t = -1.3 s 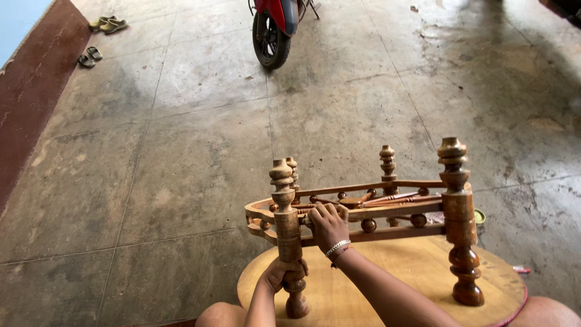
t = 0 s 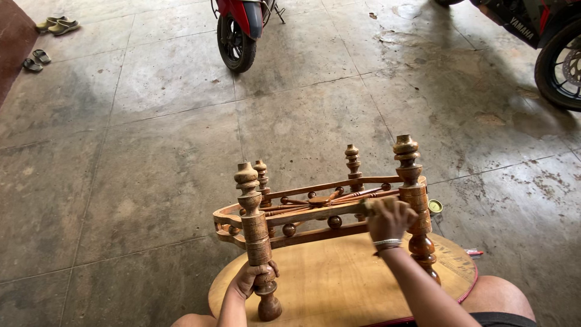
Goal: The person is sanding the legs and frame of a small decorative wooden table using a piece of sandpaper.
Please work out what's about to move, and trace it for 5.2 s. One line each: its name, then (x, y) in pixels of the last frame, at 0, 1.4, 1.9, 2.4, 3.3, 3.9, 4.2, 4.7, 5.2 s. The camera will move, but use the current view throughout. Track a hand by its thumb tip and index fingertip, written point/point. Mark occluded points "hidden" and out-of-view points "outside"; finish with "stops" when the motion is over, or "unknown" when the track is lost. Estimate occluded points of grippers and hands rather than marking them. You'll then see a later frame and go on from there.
small oval wooden table: (331, 232) (321, 231) (319, 229) (318, 229) (317, 228) (323, 228) (342, 228) stops
piece of sandpaper: (374, 206) (374, 226) (363, 226) (334, 237) (336, 239) (330, 244) (333, 248) (326, 254) (326, 257)
left hand: (269, 268)/(274, 267) (284, 249)/(266, 251) (285, 240)/(263, 212) (284, 242)/(263, 212) (285, 243)/(262, 213) (288, 239)/(270, 209) (331, 267)/(332, 247) (321, 265)/(323, 258) (315, 256)/(318, 256)
right hand: (374, 204)/(375, 209) (380, 223)/(372, 231) (372, 220)/(365, 222) (341, 226)/(334, 232) (339, 230)/(339, 251) (331, 240)/(332, 257) (330, 254)/(327, 260) (326, 262)/(327, 254) (332, 257)/(331, 244)

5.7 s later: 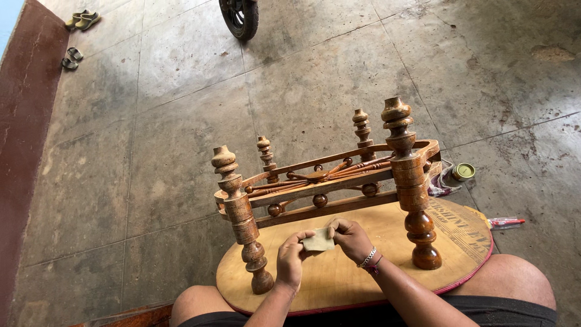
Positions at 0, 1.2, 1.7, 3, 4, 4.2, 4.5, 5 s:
small oval wooden table: (332, 210) (312, 210) (300, 209) stops
piece of sandpaper: (319, 240) (357, 206) (341, 205) (314, 211) (287, 209) (285, 217) (274, 219) (280, 216)
left hand: (301, 243)/(313, 233) (249, 238)/(229, 242) (250, 238)/(249, 240) (253, 238)/(252, 239) stops
right hand: (327, 234)/(331, 238) (355, 199)/(364, 200) (336, 198)/(342, 201) (315, 210)/(317, 216) (288, 209)/(291, 213) (287, 212)/(292, 217) (278, 215)/(276, 219) (285, 218)/(280, 220)

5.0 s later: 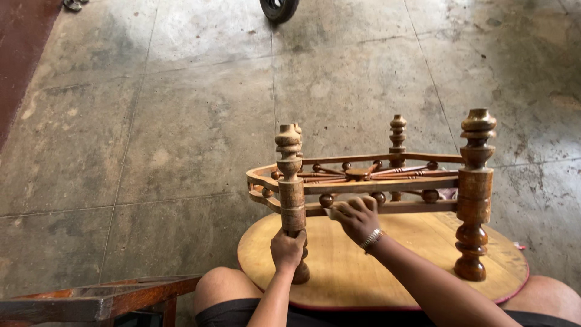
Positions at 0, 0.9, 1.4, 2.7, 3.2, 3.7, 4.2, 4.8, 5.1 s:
small oval wooden table: (370, 210) (363, 208) (359, 209) (364, 207) (382, 209) (366, 212) (381, 220) (392, 215) (385, 206)
piece of sandpaper: (331, 213) (324, 210) (429, 204) hidden (477, 239) (404, 258) (393, 269) (387, 257) (386, 256)
left hand: (303, 229)/(300, 233) (297, 229)/(295, 232) (296, 228)/(290, 230) (301, 246)/(289, 239) (292, 236)/(285, 232) (261, 214)/(254, 206) (362, 165)/(350, 158) (392, 169)/(389, 160) (392, 172)/(384, 163)
right hand: (337, 215)/(333, 217) (328, 211)/(328, 216) (418, 201)/(425, 210) (471, 218)/(448, 226) (479, 219)/(454, 234) (401, 247)/(388, 248) (384, 261)/(378, 255) (371, 265)/(377, 238) (375, 265)/(378, 239)

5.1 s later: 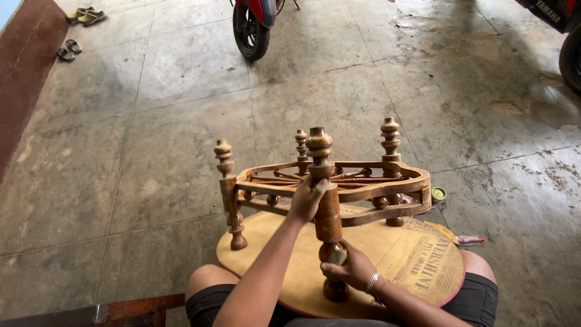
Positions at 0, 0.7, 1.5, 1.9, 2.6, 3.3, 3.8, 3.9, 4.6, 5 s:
piece of sandpaper: (336, 258) (358, 256) (326, 262) (335, 258) (338, 255) (334, 261) (333, 261) (334, 262) (334, 263) (308, 266)
left hand: (326, 184)/(327, 178) (324, 254)/(313, 241) (327, 262)/(307, 250) (352, 256)/(329, 247) (347, 253)/(348, 247) (345, 257)/(344, 249) (347, 255)/(343, 250) (339, 253)/(340, 248) (345, 247)/(337, 242) (338, 253)/(339, 246)
right hand: (325, 266)/(331, 244) (358, 251)/(355, 245) (336, 261)/(342, 258) (350, 258)/(347, 255) (339, 306)/(354, 256) (338, 309)/(345, 262) (335, 305)/(338, 263) (336, 309)/(345, 256) (335, 307)/(342, 261) (331, 305)/(336, 258)

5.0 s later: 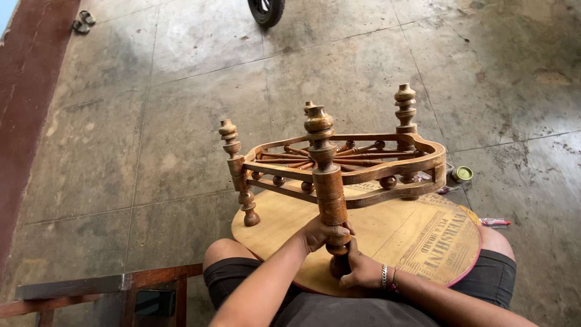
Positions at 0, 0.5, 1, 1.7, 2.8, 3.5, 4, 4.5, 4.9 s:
piece of sandpaper: (318, 244) (286, 248) (341, 248) (344, 240) (350, 234) (342, 237) (346, 235) (342, 237) (340, 244)
left hand: (349, 232)/(350, 225) (305, 246)/(296, 251) (346, 252)/(335, 251) (346, 232)/(346, 221) (354, 225)/(351, 232) (346, 231)/(346, 224) (352, 225)/(348, 227) (348, 227)/(345, 226) (345, 237)/(345, 227)
right hand: (342, 281)/(347, 236) (340, 280)/(340, 238) (351, 251)/(348, 243) (355, 227)/(353, 229) (355, 217)/(355, 222) (350, 232)/(355, 233) (355, 224)/(354, 228) (352, 226)/(352, 227) (349, 241)/(353, 243)

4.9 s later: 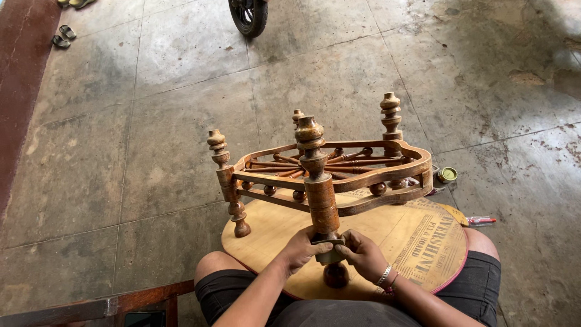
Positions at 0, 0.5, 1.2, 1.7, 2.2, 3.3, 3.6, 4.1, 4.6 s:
piece of sandpaper: (329, 250) (332, 247) (331, 253) (331, 254) (335, 249) (328, 245) (320, 246) (317, 244) (314, 247)
left hand: (333, 243)/(333, 233) (338, 237)/(335, 234) (337, 254)/(332, 234) (330, 252)/(332, 235) (341, 238)/(339, 232) (322, 247)/(318, 235) (328, 250)/(328, 246) (329, 250)/(320, 247) (326, 251)/(314, 246)
right hand: (338, 246)/(341, 248) (344, 238)/(345, 241) (340, 246)/(342, 250) (338, 252)/(346, 248) (347, 238)/(346, 242) (328, 243)/(333, 230) (320, 271)/(335, 237) (308, 255)/(321, 239) (308, 287)/(328, 233)

